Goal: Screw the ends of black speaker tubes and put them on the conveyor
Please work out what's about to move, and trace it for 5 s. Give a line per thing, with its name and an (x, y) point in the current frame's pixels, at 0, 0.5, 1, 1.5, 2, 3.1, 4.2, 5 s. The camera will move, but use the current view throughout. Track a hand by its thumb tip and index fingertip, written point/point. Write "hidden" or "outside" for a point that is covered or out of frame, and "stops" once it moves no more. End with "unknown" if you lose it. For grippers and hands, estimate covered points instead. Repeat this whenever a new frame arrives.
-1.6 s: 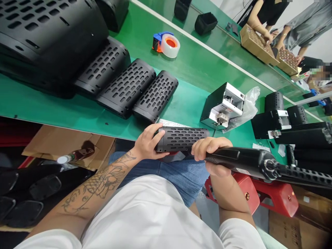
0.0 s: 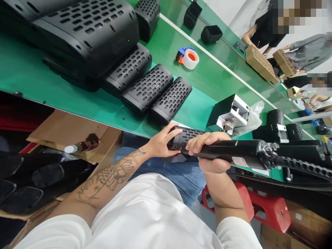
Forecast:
black electric screwdriver: (233, 152) (229, 158) (222, 157) (281, 124) (264, 126) outside (271, 157) (317, 197)
black perforated speaker tube: (188, 140) (186, 140) (183, 139) (197, 145) (198, 144) (202, 138) (194, 138) (196, 138)
left hand: (179, 150)/(183, 131) (180, 150)/(183, 130) (180, 151)/(182, 129) (171, 171)/(193, 168) (190, 150)/(201, 132) (213, 153)/(213, 155) (191, 137)/(193, 132) (215, 168)/(225, 155)
right hand: (225, 171)/(206, 145) (215, 185)/(198, 147) (203, 174)/(196, 152) (294, 118)/(275, 115) (271, 122)/(256, 119) outside (269, 165)/(252, 146) outside

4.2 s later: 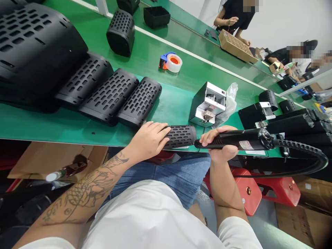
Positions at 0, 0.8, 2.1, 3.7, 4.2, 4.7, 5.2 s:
black electric screwdriver: (236, 140) (278, 172) (281, 211) (216, 208) (255, 161) (247, 152) (234, 135)
left hand: (167, 137)/(171, 130) (190, 163)/(198, 148) (175, 162)/(180, 163) (170, 156)/(168, 161) (163, 146)/(167, 140) (161, 142)/(166, 138) (161, 142)/(166, 138)
right hand: (232, 148)/(220, 132) outside/(313, 170) outside/(277, 204) (207, 224)/(216, 223) (256, 178)/(238, 144) (241, 165)/(225, 138) (235, 146)/(216, 132)

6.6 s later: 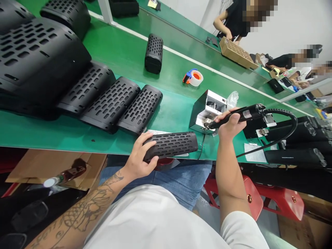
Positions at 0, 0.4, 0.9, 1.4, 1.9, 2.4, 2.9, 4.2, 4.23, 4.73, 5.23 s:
black electric screwdriver: (237, 116) (254, 162) (207, 158) (208, 159) (207, 157) (237, 115) (249, 152) (176, 170) (178, 169) (243, 196) (278, 161)
black perforated speaker tube: (171, 145) (169, 148) (167, 147) (167, 148) (167, 147) (170, 147) (168, 148) (157, 150) (157, 150) (167, 154) (170, 46)
left hand: (155, 155)/(157, 143) (158, 156)/(158, 143) (159, 157)/(159, 144) (160, 157)/(160, 145) (160, 158)/(160, 145) (158, 158)/(153, 142) (160, 160)/(154, 142) (161, 162)/(156, 143) (161, 162)/(156, 143) (159, 165)/(159, 151) (153, 96)/(128, 57)
right hand: (237, 110)/(228, 111) (264, 174)/(234, 144) (196, 171)/(191, 153) (192, 175)/(186, 158) (205, 169)/(195, 151) (240, 109)/(231, 110) (264, 162)/(235, 135) (154, 209)/(153, 168) (155, 206)/(154, 167) outside/(239, 195) (314, 181)/(260, 152)

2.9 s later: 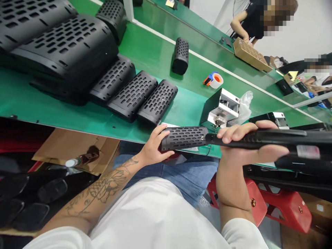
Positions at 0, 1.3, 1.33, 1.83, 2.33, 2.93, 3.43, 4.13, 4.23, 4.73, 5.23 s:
black electric screwdriver: (270, 140) (199, 151) (200, 151) (264, 176) (294, 155) (235, 139) (241, 142) (255, 112) (258, 113) (275, 131) (274, 164)
black perforated speaker tube: (183, 138) (172, 139) (172, 139) (182, 144) (222, 22) (174, 42) (177, 54) stops
black perforated speaker tube: (181, 56) (181, 56) (181, 56) (181, 56) (181, 56) (181, 56) (210, 44) (183, 142) (184, 145) (178, 139) (179, 138)
left hand: (172, 151)/(170, 132) (174, 152)/(172, 133) (174, 152)/(172, 133) (171, 155)/(173, 141) (173, 88)/(159, 50) (168, 64)/(159, 44) (202, 67)/(187, 61) (160, 154)/(166, 129) (163, 156)/(168, 133) (161, 152)/(158, 128) (172, 159)/(179, 148)
right hand: (285, 148)/(256, 126) (178, 183)/(175, 150) (178, 181)/(175, 150) outside/(260, 174) outside/(276, 148) (249, 138)/(232, 135) (250, 141)/(234, 136) (255, 107)/(244, 109) (256, 109)/(246, 110) (288, 134)/(262, 121) outside/(283, 155)

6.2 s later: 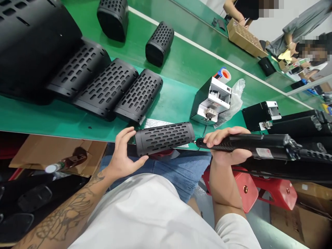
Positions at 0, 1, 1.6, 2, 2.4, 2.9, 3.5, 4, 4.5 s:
black electric screwdriver: (246, 145) (236, 143) (246, 105) (251, 148) (219, 152) (214, 151) (247, 103) (249, 137) (183, 161)
black perforated speaker tube: (164, 138) (163, 139) (167, 137) (169, 137) stops
left hand: (146, 154)/(136, 132) (147, 153)/(141, 127) (151, 151)/(145, 127) (153, 152)/(145, 126) (154, 152)/(145, 125) (154, 154)/(146, 126) (154, 152)/(145, 125) (155, 152)/(147, 124) (158, 154)/(148, 125)
right hand: (249, 153)/(229, 133) (229, 150)/(218, 142) (245, 97)/(235, 101) (264, 174)/(232, 133) (213, 170)/(194, 144) (192, 166)/(187, 148) (252, 93)/(240, 98) (278, 156)/(245, 127) (167, 203)/(163, 154)

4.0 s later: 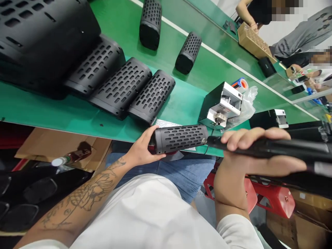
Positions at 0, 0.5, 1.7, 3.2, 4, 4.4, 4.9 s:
black electric screwdriver: (272, 150) (213, 172) (266, 110) (262, 163) (259, 112) (289, 147) (239, 153)
black perforated speaker tube: (180, 138) (180, 139) (187, 152) (182, 137) stops
left hand: (162, 153)/(158, 125) (165, 155)/(159, 126) (161, 172)/(177, 165) (183, 148)/(189, 126) (179, 146)/(187, 124) (176, 146)/(183, 125) (177, 146)/(184, 125)
right hand: (307, 172)/(267, 139) (200, 214)/(186, 160) (273, 101)/(258, 104) (242, 168)/(235, 158) (259, 101)/(247, 107) (295, 151)/(267, 131) (218, 159)/(211, 148)

